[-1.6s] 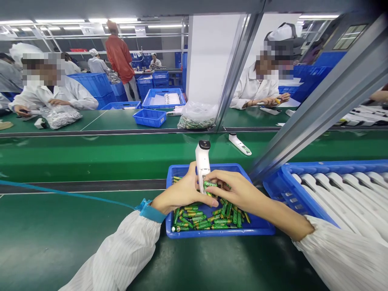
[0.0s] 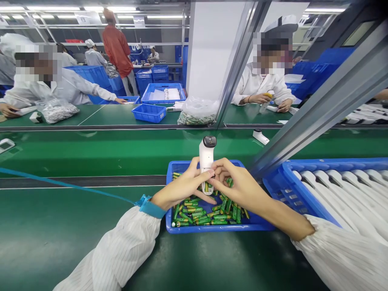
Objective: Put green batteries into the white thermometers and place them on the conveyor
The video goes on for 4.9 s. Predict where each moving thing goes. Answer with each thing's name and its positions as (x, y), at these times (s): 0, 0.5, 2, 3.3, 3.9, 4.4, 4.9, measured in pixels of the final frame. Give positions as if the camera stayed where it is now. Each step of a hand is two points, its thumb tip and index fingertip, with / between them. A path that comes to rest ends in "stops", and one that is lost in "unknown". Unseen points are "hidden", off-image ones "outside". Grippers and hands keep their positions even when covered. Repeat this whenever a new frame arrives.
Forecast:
white thermometer: (207, 164) (203, 164) (197, 156) (203, 160) (199, 159) (153, 142) (137, 146)
green battery: (207, 187) (206, 189) (206, 174) (211, 179) (208, 180) (165, 152) (135, 154)
left hand: (216, 171)/(215, 163) (215, 174)/(208, 164) (207, 161)/(204, 152) (209, 162)/(205, 156) (211, 165)/(203, 152) (171, 144)/(162, 136) (140, 145)/(138, 147)
right hand: (209, 179)/(209, 172) (206, 181)/(209, 172) (211, 165)/(212, 169) (207, 166)/(203, 171) (205, 171)/(202, 171) (202, 195)/(199, 185) (206, 198)/(200, 191)

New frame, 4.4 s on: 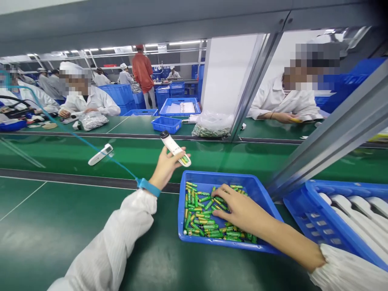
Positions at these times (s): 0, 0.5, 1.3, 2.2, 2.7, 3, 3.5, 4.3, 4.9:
white thermometer: (175, 150) (160, 152) (195, 155) stops
white thermometer: (101, 154) (101, 154) hidden (215, 173) (214, 172) (216, 172) (220, 173) (216, 170) (215, 171)
green battery: (184, 159) (159, 159) (196, 161) stops
left hand: (186, 153)/(178, 145) (157, 152)/(155, 154) unknown
right hand: (215, 207)/(212, 196) (219, 210)/(212, 202) (215, 198)/(211, 196) (224, 194)/(214, 196) (230, 197)/(216, 197) (233, 182)/(227, 179) (225, 189)/(221, 183) (224, 189)/(225, 181) (228, 183)/(226, 178)

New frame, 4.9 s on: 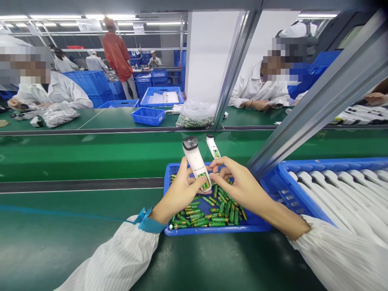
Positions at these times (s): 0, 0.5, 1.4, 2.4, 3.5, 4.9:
white thermometer: (196, 164) (197, 165) (197, 164) (207, 164) (196, 162) (192, 168)
green battery: (204, 184) (204, 182) (206, 182) (218, 179) hidden hidden
left hand: (210, 175)/(201, 160) (211, 182)/(201, 160) (206, 172)/(200, 155) (212, 175)/(202, 149) (202, 169)/(197, 154) (210, 173)/(201, 161)
right hand: (211, 174)/(210, 169) (210, 178)/(203, 176) (212, 175)/(201, 173) (210, 170)/(210, 163) (206, 174)/(201, 168) (205, 184)/(206, 174)

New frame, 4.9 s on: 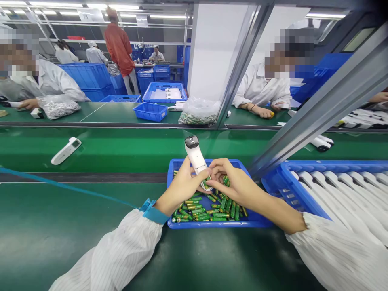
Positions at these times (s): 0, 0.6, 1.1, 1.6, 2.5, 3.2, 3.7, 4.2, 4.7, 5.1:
white thermometer: (198, 162) (173, 139) (154, 142) stops
white thermometer: (66, 150) (66, 150) (66, 150) (99, 137) (205, 146) (204, 148) (211, 152) (205, 156) stops
green battery: hidden (175, 154) (151, 149) stops
green battery: hidden hidden hidden hidden (207, 168) (205, 165) (206, 168) (207, 172) (209, 181) (209, 178)
left hand: (214, 169)/(204, 157) (181, 144)/(174, 137) (131, 143)/(126, 141) (108, 139)/(107, 143) (204, 153)/(206, 145) (221, 173)/(208, 152) (224, 171)/(215, 154) (212, 158)/(210, 153) (218, 165)/(209, 155) (219, 167)/(210, 152)
right hand: (208, 179)/(210, 170) (213, 199)/(215, 196) (216, 199)/(216, 200) (207, 186)/(211, 191) (208, 173)/(208, 173) (216, 166)/(212, 168) (217, 168)/(212, 169) (221, 161)/(218, 157) (212, 172)/(211, 162) (212, 172)/(211, 160)

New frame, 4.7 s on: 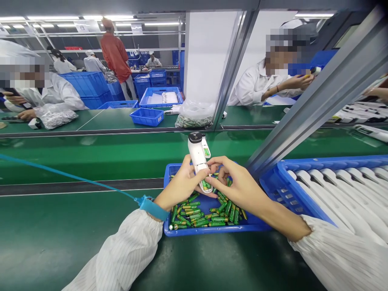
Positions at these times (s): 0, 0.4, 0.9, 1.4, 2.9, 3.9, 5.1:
white thermometer: (199, 162) (200, 160) (189, 153) (195, 159) (196, 162) (160, 150) (225, 146)
white thermometer: hidden hidden hidden hidden (35, 170) (35, 170) (55, 170)
green battery: (205, 185) (206, 182) (195, 165) (200, 168) (200, 175) hidden (229, 152)
left hand: (212, 169)/(205, 159) (214, 171)/(205, 156) (209, 171)/(191, 151) (211, 169)/(199, 157) (211, 168)/(203, 163) (160, 152)/(157, 154) (72, 169)/(61, 164)
right hand: (207, 176)/(207, 166) (207, 176)/(207, 163) (213, 172)/(210, 167) (198, 217)/(193, 202) (191, 218)/(194, 217) (213, 160)/(213, 162) (198, 212)/(204, 214)

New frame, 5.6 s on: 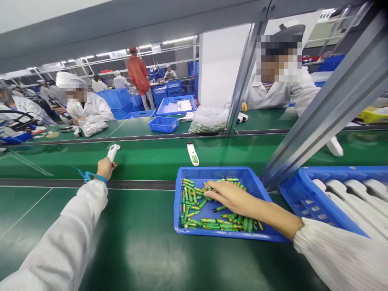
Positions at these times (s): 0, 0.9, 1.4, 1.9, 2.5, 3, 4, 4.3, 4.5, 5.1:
white thermometer: (112, 154) (211, 159) (205, 163) (204, 158) (213, 162) (207, 160) (209, 158) (209, 159) (207, 162) (205, 161)
green battery: hidden (224, 169) (222, 170) (219, 181) (222, 180) (218, 176) (219, 175) (220, 181) stops
left hand: (116, 149)/(117, 149) (211, 158)/(219, 157) (213, 164)/(215, 160) (217, 186)/(209, 152) (231, 198)/(219, 162) (229, 191)/(216, 162) (228, 185)/(217, 160) (223, 169)/(218, 160) (223, 170)/(215, 154) (221, 169)/(213, 158)
right hand: (204, 191)/(211, 198) (225, 169)/(215, 169) (216, 170)/(216, 175) (212, 184)/(217, 179) (215, 183)/(225, 176) (219, 181)/(219, 180) (220, 172)/(217, 172) (220, 172)/(219, 169) (216, 176)/(219, 168) (216, 176)/(218, 170)

